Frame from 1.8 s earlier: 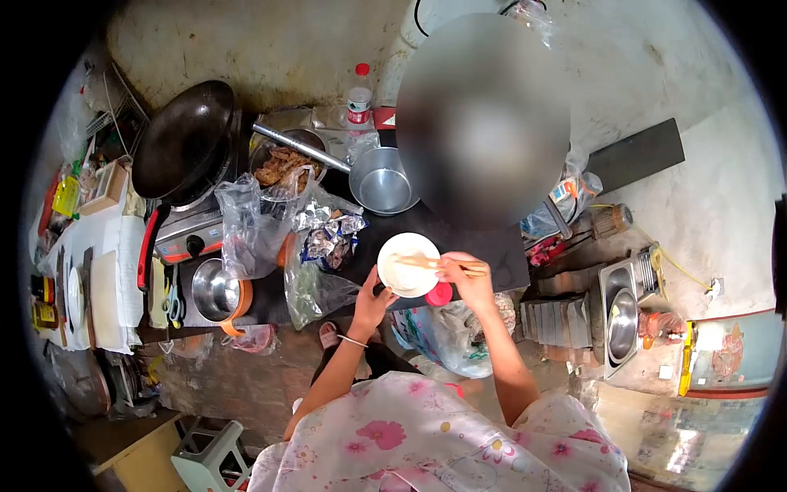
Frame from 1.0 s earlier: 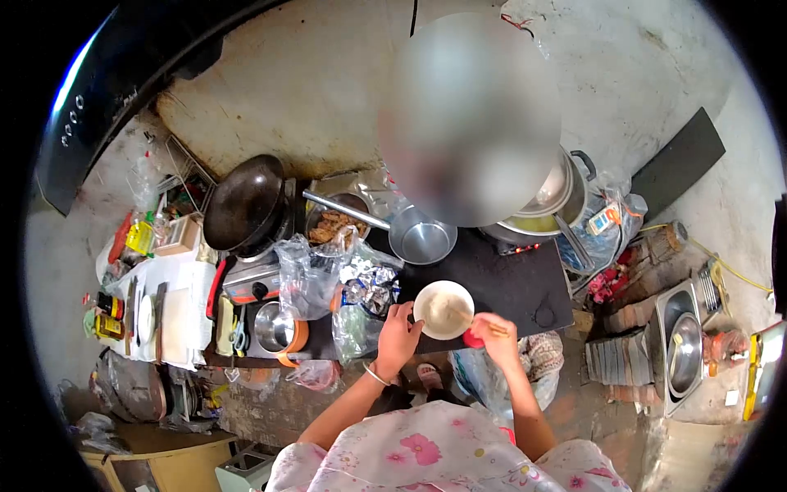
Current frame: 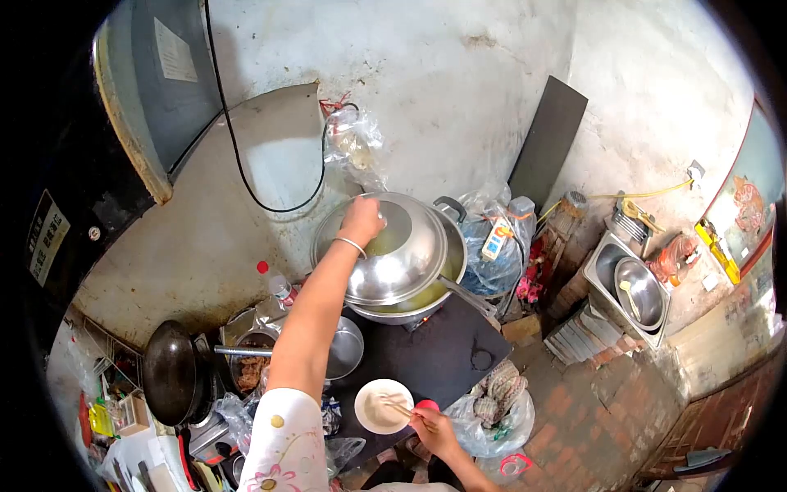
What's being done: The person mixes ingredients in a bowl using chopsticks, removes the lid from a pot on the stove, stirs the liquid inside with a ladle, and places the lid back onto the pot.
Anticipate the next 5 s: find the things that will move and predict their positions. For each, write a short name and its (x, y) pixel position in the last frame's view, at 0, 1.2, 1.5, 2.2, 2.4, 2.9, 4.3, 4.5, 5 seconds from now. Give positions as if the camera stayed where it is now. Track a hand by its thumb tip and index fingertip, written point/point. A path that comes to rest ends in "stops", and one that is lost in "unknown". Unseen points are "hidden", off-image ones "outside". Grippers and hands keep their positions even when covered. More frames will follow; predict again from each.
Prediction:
domed steel pot lid: (380, 247) (168, 380) (172, 384) (173, 380) stops
left hand: (382, 224)/(375, 211) (146, 366)/(142, 359) (150, 373)/(147, 366) (149, 367)/(145, 360) (148, 364)/(144, 354) (146, 366)/(135, 352) (381, 444)/(383, 454) (369, 438)/(372, 446) (366, 432)/(369, 428)
right hand: (413, 420)/(410, 415) (412, 415)/(408, 414) (417, 412)/(413, 410) (414, 414)/(411, 413) (412, 414)/(409, 413) (409, 417)/(405, 417) (416, 408)/(411, 406) (414, 411)/(410, 410) (420, 404)/(416, 401)

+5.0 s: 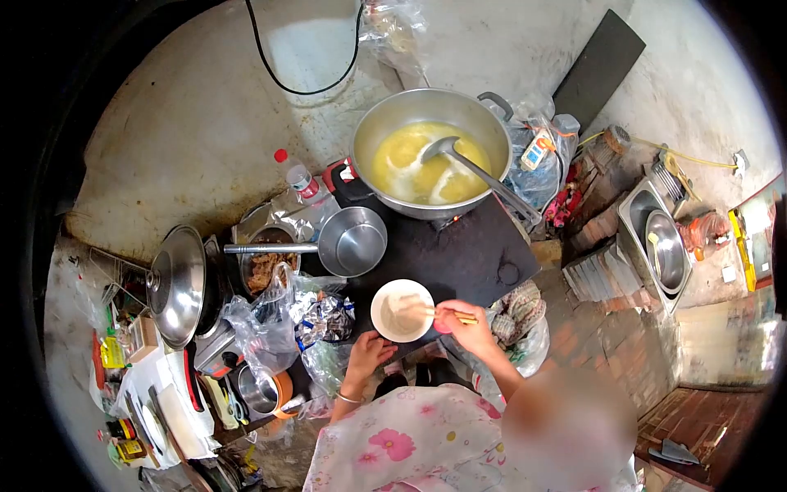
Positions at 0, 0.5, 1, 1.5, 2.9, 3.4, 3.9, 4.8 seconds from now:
wooden chopsticks: (440, 314) (443, 312) (424, 327) (406, 344) (392, 339) (373, 332) (367, 329) (362, 333)
metal ladle: (477, 171) (477, 171) (477, 171) (477, 171) (451, 182) (463, 160) (500, 137) (447, 169)
small white bowl: (402, 310) (402, 310) (402, 310) (403, 309) (400, 311) (383, 306) stops
left hand: (380, 340)/(383, 335) (382, 338)/(382, 333) (385, 337)/(383, 332) (401, 337)/(414, 342) (387, 335)/(396, 328) (369, 329)/(377, 324) (365, 328)/(368, 325) (336, 328)/(328, 310)
right hand: (443, 314)/(439, 310) (446, 316)/(442, 313) (426, 333)/(422, 328) (430, 362)/(415, 344) (476, 185)/(476, 195) (513, 172)/(507, 177) (535, 172)/(541, 169) (498, 184)/(489, 187)

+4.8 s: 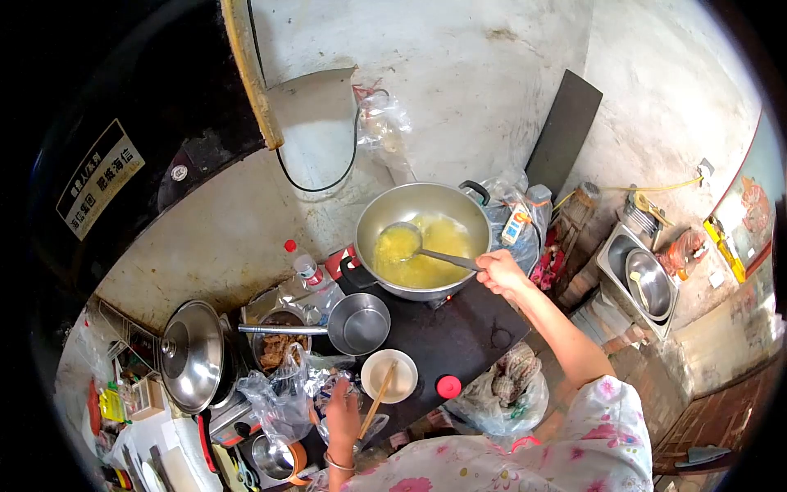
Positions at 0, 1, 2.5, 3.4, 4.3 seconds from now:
metal ladle: (438, 256) (456, 267) (439, 249) (481, 232) (428, 267)
left hand: (353, 397)/(344, 381) (328, 390)/(300, 371) (324, 392)/(303, 376) (334, 385)/(315, 368) (328, 389)/(308, 373)
right hand: (481, 263)/(474, 267) (489, 267)/(485, 276) (461, 252)/(457, 254) (513, 256)/(514, 250) (470, 268)/(466, 269)

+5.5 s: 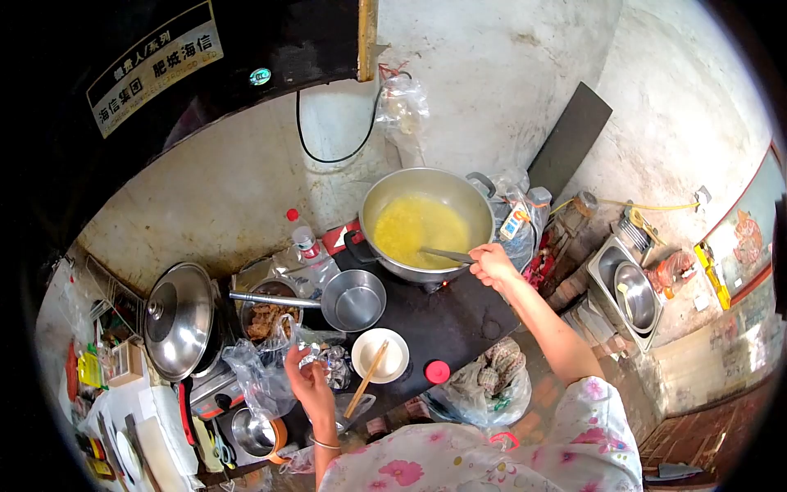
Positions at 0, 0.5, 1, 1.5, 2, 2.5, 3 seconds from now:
domed steel pot lid: (177, 320) (177, 320) (179, 319) (182, 316) (216, 266) (403, 215) (428, 213)
metal ladle: (443, 253) (443, 241) (471, 230) (454, 245) (460, 243) (487, 225) (508, 217)
left hand: (315, 365)/(297, 347) (176, 323)/(171, 314) (160, 308)/(152, 299) (157, 303)/(150, 300) (186, 245)/(182, 230) (394, 185)/(391, 171) (424, 189)/(423, 175)
right hand: (474, 253)/(470, 256) (474, 249)/(475, 248) (497, 269)/(496, 254) (485, 286)/(474, 264) (507, 277)/(491, 264) (528, 239)/(518, 229) (551, 294)/(552, 282)

